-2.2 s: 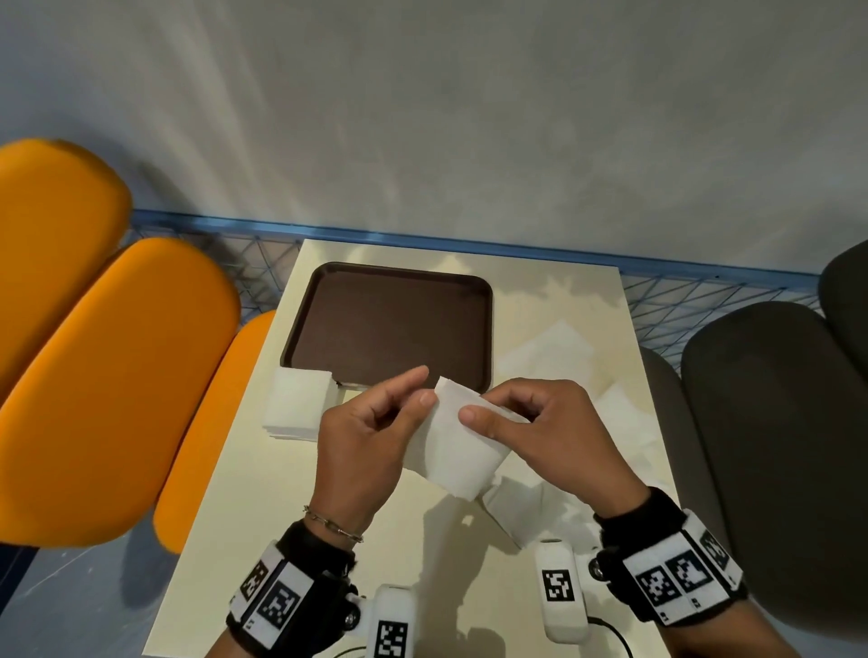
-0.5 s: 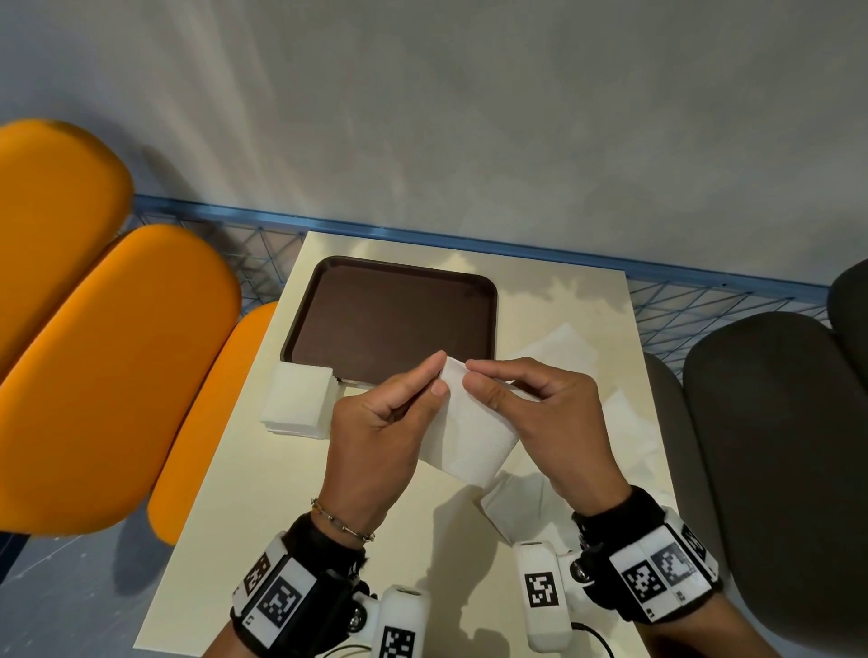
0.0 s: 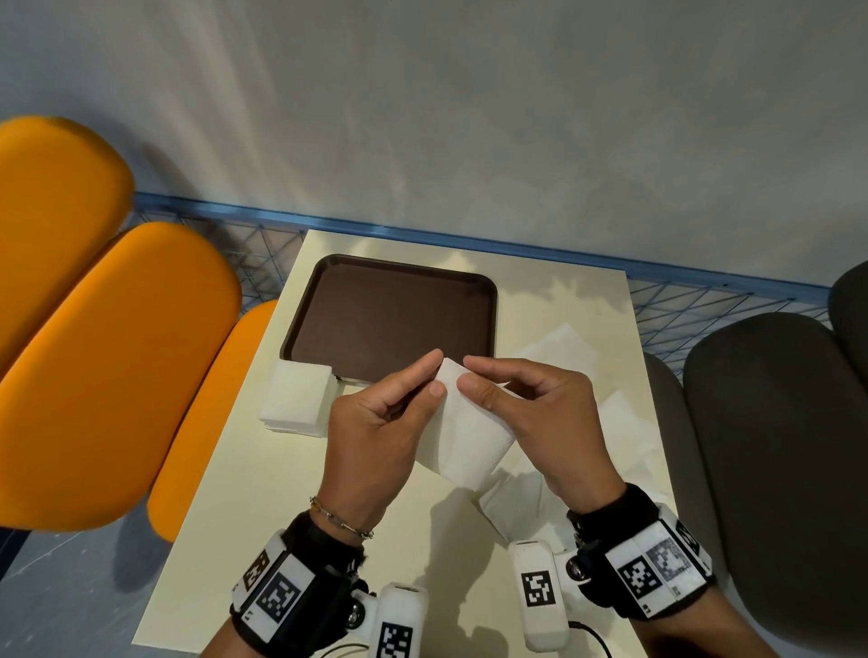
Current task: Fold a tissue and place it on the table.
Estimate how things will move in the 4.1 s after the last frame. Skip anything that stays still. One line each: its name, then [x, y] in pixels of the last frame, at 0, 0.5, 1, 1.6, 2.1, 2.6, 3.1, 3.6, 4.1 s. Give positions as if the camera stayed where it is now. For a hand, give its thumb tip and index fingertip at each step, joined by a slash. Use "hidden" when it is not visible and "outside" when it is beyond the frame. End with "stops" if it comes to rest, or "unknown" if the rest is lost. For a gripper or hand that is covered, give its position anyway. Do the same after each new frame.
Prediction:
white paper tissue: [467, 427] [468, 425] [472, 437] [505, 455] [519, 441] [484, 454] [363, 418] [290, 388] [295, 390]
left hand: [439, 392]/[436, 353] [442, 377]/[439, 342] [454, 382]/[444, 341] [489, 387]/[473, 342] [494, 410]/[497, 413] [449, 435]/[453, 444] [332, 405]/[336, 412] [269, 399]/[269, 394] [278, 396]/[265, 393]
right hand: [470, 383]/[474, 359] [474, 380]/[473, 363] [478, 390]/[475, 371] [510, 405]/[507, 386] [549, 424]/[548, 404] [511, 427]/[511, 392] [387, 450]/[395, 411] [305, 416]/[316, 410] [314, 410]/[324, 408]

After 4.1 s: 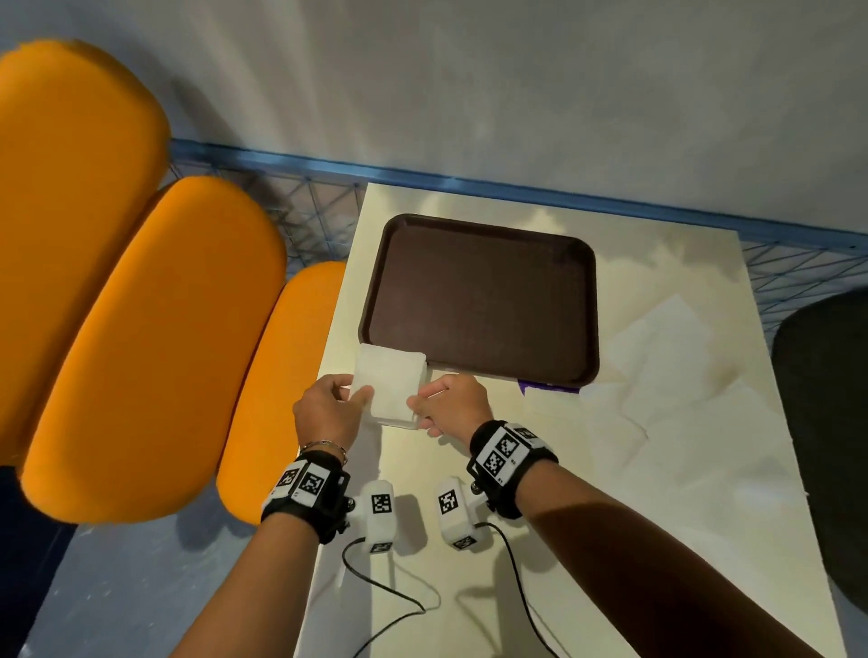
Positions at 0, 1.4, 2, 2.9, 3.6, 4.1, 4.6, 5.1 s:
white paper tissue: hidden [655, 502] [641, 496] [645, 512] [654, 604] [651, 528] [657, 503] [640, 498]
left hand: [368, 386]/[350, 382] [642, 492]/[623, 497] [647, 502]/[613, 502] [621, 444]/[591, 403] [675, 535]/[654, 530] [657, 499]/[638, 473] [624, 450]/[621, 403] [607, 443]/[633, 427]
right hand: [411, 403]/[421, 401] [704, 544]/[702, 499] [679, 497]/[668, 482] [667, 522]/[674, 520] [734, 582]/[739, 591] [698, 495]/[699, 497] [691, 468]/[698, 479] [665, 454]/[675, 467]

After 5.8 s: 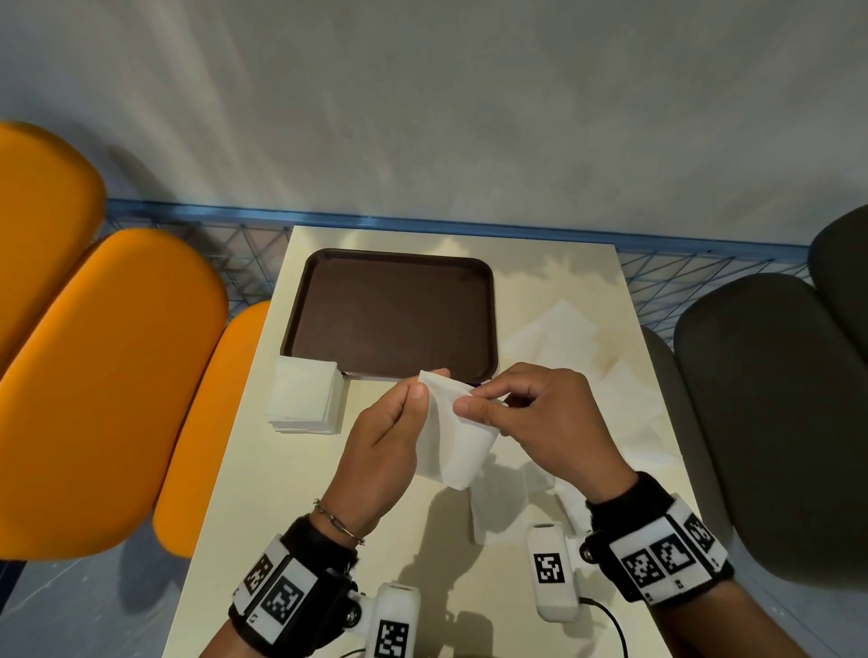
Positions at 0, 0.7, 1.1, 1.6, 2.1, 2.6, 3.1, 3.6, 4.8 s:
white paper tissue: [454, 431] [446, 429] [436, 434] [407, 440] [341, 424] [304, 389] stops
white paper tissue: hidden hidden hidden hidden hidden hidden hidden [475, 478] [533, 502]
left hand: [420, 384]/[453, 374] [401, 378]/[426, 394] [389, 386]/[410, 392] [349, 399]/[366, 402] [299, 405]/[312, 412] [283, 389]/[284, 393] [306, 393]/[271, 391] [477, 494]/[448, 484] [497, 452]/[498, 452]
right hand: [462, 402]/[471, 399] [482, 393]/[478, 386] [482, 391]/[483, 368] [425, 429]/[431, 437] [363, 453]/[366, 444] [393, 453]/[395, 432] [514, 525]/[501, 468] [495, 523]/[504, 456] [577, 511]/[570, 504]

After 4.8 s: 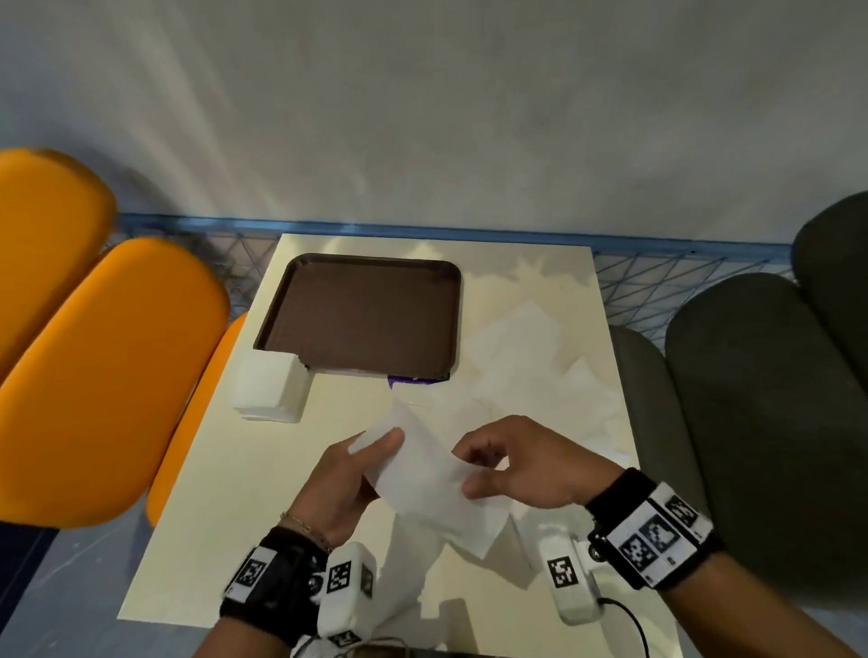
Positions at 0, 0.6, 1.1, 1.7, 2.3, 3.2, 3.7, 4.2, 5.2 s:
white paper tissue: [431, 479] [366, 494] [337, 429] [339, 413] [362, 404] [357, 407] [348, 407] [366, 410] [249, 381]
left hand: [400, 431]/[412, 434] [367, 472]/[407, 476] [331, 421]/[324, 422] [304, 392]/[303, 366] [322, 392]/[321, 369] [319, 370]/[327, 372] [320, 361]/[327, 362] [326, 371]/[335, 372] [232, 380]/[232, 385]
right hand: [463, 487]/[453, 479] [423, 453]/[389, 469] [356, 433]/[370, 420] [361, 390]/[367, 395] [366, 364]/[373, 361] [383, 368]/[387, 351] [387, 366]/[387, 348] [405, 359]/[407, 327] [265, 407]/[277, 397]

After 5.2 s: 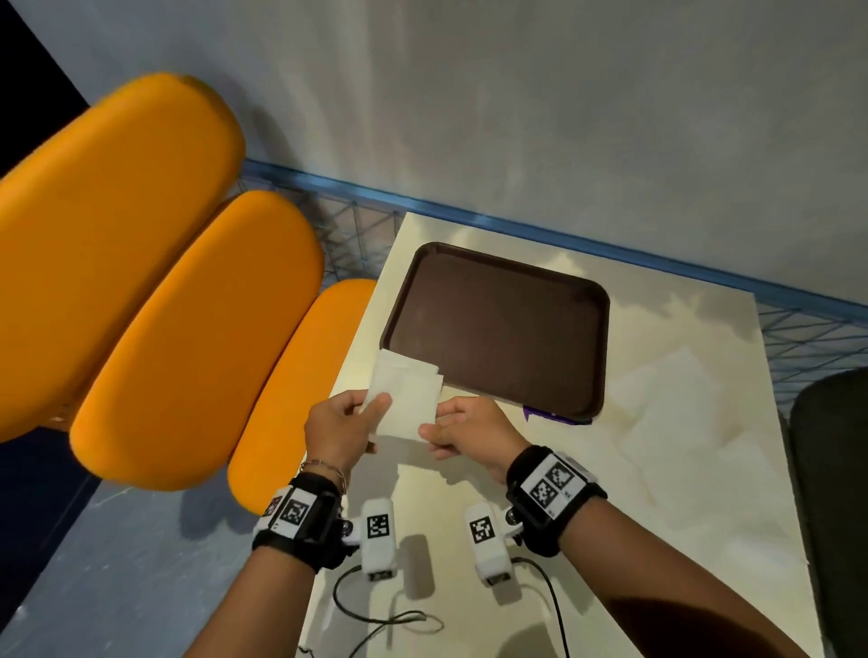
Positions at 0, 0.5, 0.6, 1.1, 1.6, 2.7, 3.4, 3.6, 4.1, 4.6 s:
white paper tissue: hidden hidden hidden hidden [604, 484] [683, 535] [657, 528] [659, 525] [667, 518] [702, 529]
white paper tissue: hidden hidden hidden hidden hidden [755, 596] [736, 608] [737, 607] [748, 607] [748, 584]
left hand: [385, 393]/[382, 398] [385, 378]/[375, 382] [386, 379]/[373, 380] [419, 379]/[390, 367] [640, 502]/[641, 482] [730, 595]/[725, 588] [721, 590]/[710, 572] [726, 591]/[715, 569] [722, 574]/[728, 569] [681, 528]/[679, 534]
right hand: [421, 433]/[429, 421] [418, 415]/[427, 403] [418, 418]/[428, 405] [486, 463]/[501, 443] [694, 570]/[702, 540] [741, 553]/[748, 572] [724, 581]/[713, 578] [724, 578]/[714, 575] [727, 569]/[721, 571] [742, 560]/[758, 582]

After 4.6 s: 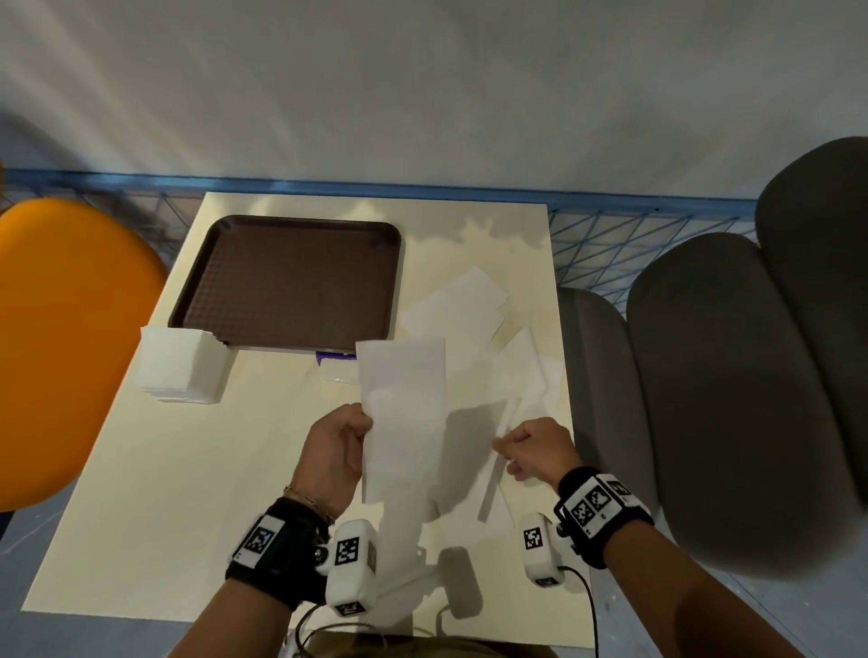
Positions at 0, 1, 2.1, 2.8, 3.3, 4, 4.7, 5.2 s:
white paper tissue: [403, 418] [321, 387] [226, 443] [200, 432] [185, 408] [185, 408] [201, 415] [186, 405]
white paper tissue: [496, 461] [422, 467] [422, 467] [422, 467] [422, 467] [422, 467] [422, 467] hidden
left hand: [369, 419]/[367, 425] [290, 399]/[284, 393] [194, 418]/[198, 408] [163, 406]/[181, 385] [126, 376]/[156, 359] [141, 367]/[145, 350] [164, 368]/[161, 332] [133, 374]/[124, 352]
right hand: [493, 442]/[508, 457] [341, 393]/[349, 370] [234, 397]/[206, 382] [221, 388]/[222, 379] [212, 369]/[212, 366] [206, 362]/[221, 357] [225, 363]/[247, 328] [199, 385]/[218, 360]

